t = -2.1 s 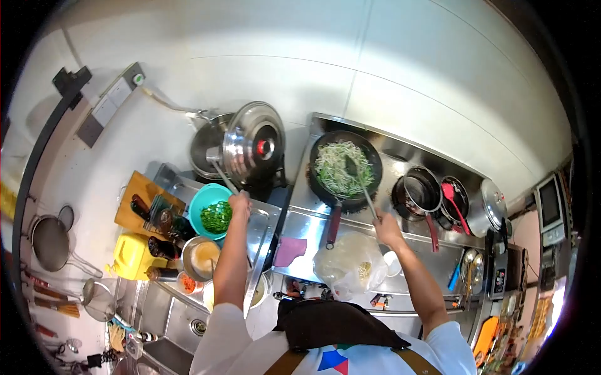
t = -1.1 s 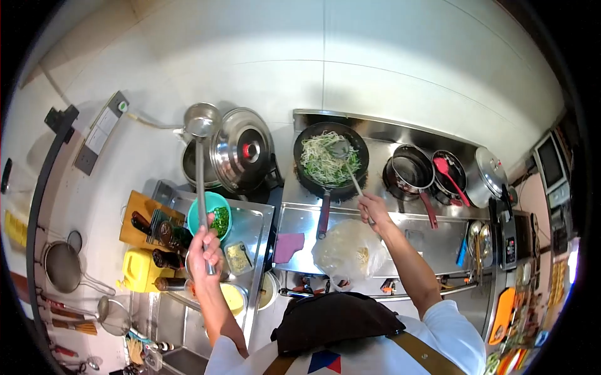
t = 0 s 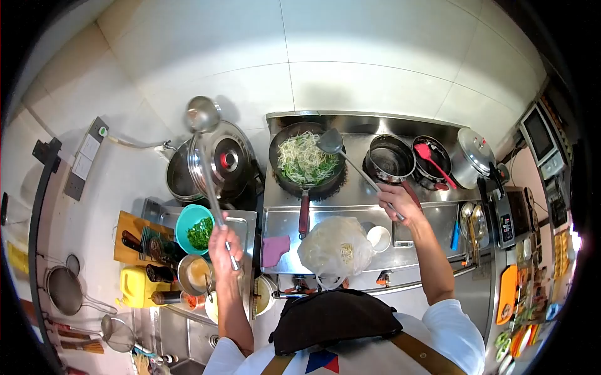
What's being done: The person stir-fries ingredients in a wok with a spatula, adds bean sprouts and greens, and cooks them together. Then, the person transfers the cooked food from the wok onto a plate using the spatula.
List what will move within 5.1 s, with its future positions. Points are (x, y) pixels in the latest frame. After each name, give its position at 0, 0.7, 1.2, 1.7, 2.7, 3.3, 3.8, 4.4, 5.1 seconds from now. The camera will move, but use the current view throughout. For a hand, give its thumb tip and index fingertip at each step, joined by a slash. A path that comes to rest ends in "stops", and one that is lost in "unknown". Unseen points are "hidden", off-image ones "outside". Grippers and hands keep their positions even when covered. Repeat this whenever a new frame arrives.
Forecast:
long-handled steel ladle: (208, 173) (209, 206) (219, 216) (226, 224) stops
long metal wok spatula: (360, 172) (347, 167) (339, 173) (336, 178) stops
plastic bag of bean sprouts: (335, 248) (335, 248) (335, 248) (333, 247) (345, 248) (344, 251) (344, 251) (354, 237) (335, 245)
left hand: (224, 226)/(225, 214) (233, 225)/(230, 225) (247, 246)/(232, 236) (326, 287)/(327, 258) (333, 239)/(339, 237) (338, 234)/(333, 229) (328, 228)/(334, 236) (350, 257)/(360, 248) (313, 258)/(313, 257)
right hand: (381, 194)/(374, 188) (365, 193)/(358, 186) (348, 192)/(342, 178) (358, 261)/(352, 258) (339, 236)/(337, 233) (340, 233)/(337, 231) (349, 230)/(345, 223) (357, 244)/(351, 245) (351, 234)/(348, 232)

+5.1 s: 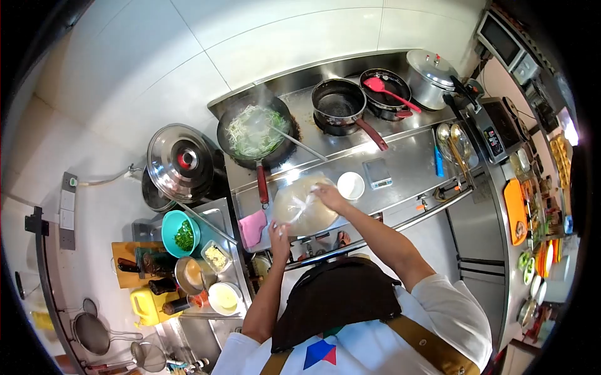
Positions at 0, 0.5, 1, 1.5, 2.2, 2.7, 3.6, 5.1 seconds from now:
plastic bag of bean sprouts: (305, 205) (307, 204) (316, 221) (402, 287) (523, 298) (524, 298) hidden hidden
left hand: (283, 225)/(284, 223) (300, 219)/(302, 216) (265, 248)/(269, 257) (429, 270)/(427, 273) (440, 264)/(441, 252) (406, 269)/(406, 255) (301, 274)/(296, 270) (270, 174)/(270, 181)
right hand: (313, 189)/(313, 188) (300, 206)/(299, 209) (341, 202)/(334, 205) (402, 274)/(404, 276) (534, 301)/(531, 304) (479, 290)/(478, 291) (305, 156)/(302, 145) (312, 150)/(307, 145)

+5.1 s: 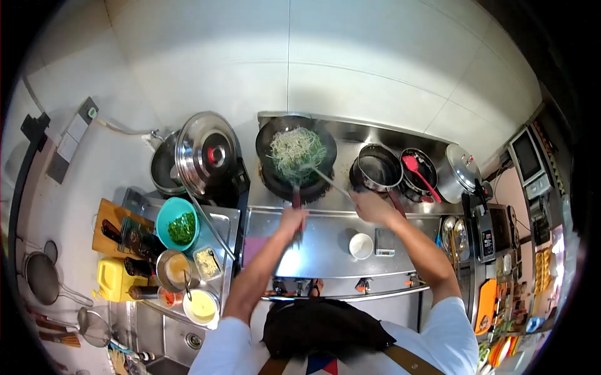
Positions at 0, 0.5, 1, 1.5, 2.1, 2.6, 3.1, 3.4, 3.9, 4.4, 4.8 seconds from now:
long metal wok spatula: (330, 181) (328, 192) (317, 180) (308, 142) (316, 168) (320, 171) (312, 155) (301, 155) (303, 149) (308, 152) (315, 152)
right hand: (361, 209)/(356, 202) (351, 205)/(351, 201) (354, 204)/(351, 206) (317, 161)/(318, 163) (345, 192)/(338, 185) (344, 192)/(341, 188) (340, 157)/(345, 156) (331, 159)/(328, 160) (331, 158)/(330, 160) (341, 151)/(346, 152) (341, 154)/(345, 157)

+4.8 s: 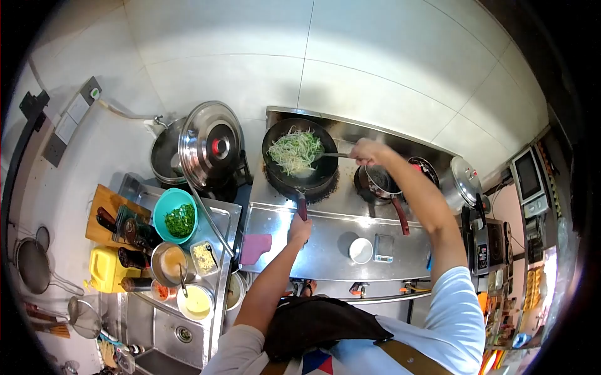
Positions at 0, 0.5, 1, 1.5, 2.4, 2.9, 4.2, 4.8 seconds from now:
long metal wok spatula: (333, 156) (346, 150) (334, 180) (339, 198) (335, 189) (335, 179) (338, 177) (316, 179)
left hand: (309, 219)/(302, 217) (307, 220)/(303, 219) (311, 218)/(306, 220) (309, 232)/(305, 236) (311, 219)/(307, 219) (306, 220)/(301, 220) (299, 222)/(295, 219) (297, 222)/(293, 219)
right hand: (353, 158)/(356, 161) (366, 155)/(373, 159) (369, 200)/(363, 195) (372, 226)/(365, 217) (355, 209)/(351, 200) (349, 199)/(345, 198) (354, 197)/(349, 188) (346, 205)/(333, 189)

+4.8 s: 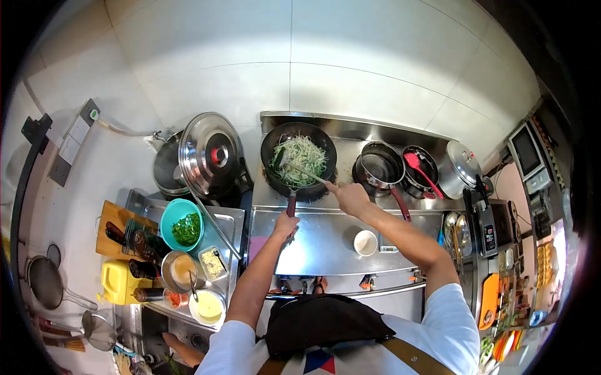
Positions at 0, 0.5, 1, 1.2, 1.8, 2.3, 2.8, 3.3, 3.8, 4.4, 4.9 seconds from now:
long metal wok spatula: (311, 175) (322, 184) (341, 145) (344, 125) (345, 149) (428, 211) (513, 284) (525, 274) (524, 267) (527, 278) (529, 251)
left hand: (298, 219)/(294, 218) (299, 219)/(293, 218) (297, 219)/(293, 219) (297, 219)/(292, 219) (302, 219)/(296, 217) (320, 221)/(304, 217) (441, 272)/(447, 261) (463, 271)/(466, 264) (469, 268)/(472, 258) (473, 276)/(475, 266) (462, 289)/(464, 278)
right hand: (342, 198)/(329, 183) (345, 206)/(341, 196) (366, 194)/(358, 189) (360, 195)/(359, 181) (351, 206)/(355, 197) (429, 246)/(422, 244) (501, 298)/(501, 293) (520, 282)/(518, 284) (521, 276)/(521, 278) (525, 290)/(522, 287) (528, 277)/(526, 270)

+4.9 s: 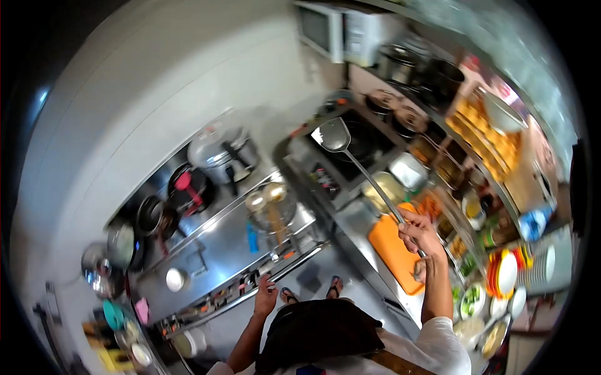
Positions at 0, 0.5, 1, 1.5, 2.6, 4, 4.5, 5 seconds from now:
long metal wok spatula: (367, 176) (141, 242) (106, 255) (104, 247) (114, 302) (128, 333) (116, 304) (98, 253)
white bowl of yellow seasoning: (142, 354) (142, 354) (142, 354) (142, 354) (139, 353) (129, 341) (139, 352) (137, 352)
left hand: (276, 289)/(268, 275) (230, 341)/(224, 337) (210, 361)/(205, 360) (172, 352)/(170, 351) (144, 360)/(146, 362) (134, 347)/(136, 351) (145, 358)/(148, 361) (144, 355)/(148, 355)
right hand: (401, 227)/(395, 210) (166, 256)/(163, 248) (119, 261)/(118, 257) (121, 258)/(114, 251) (115, 305)/(118, 302) (134, 330)/(131, 327) (122, 310)/(125, 308) (112, 273)/(108, 264)

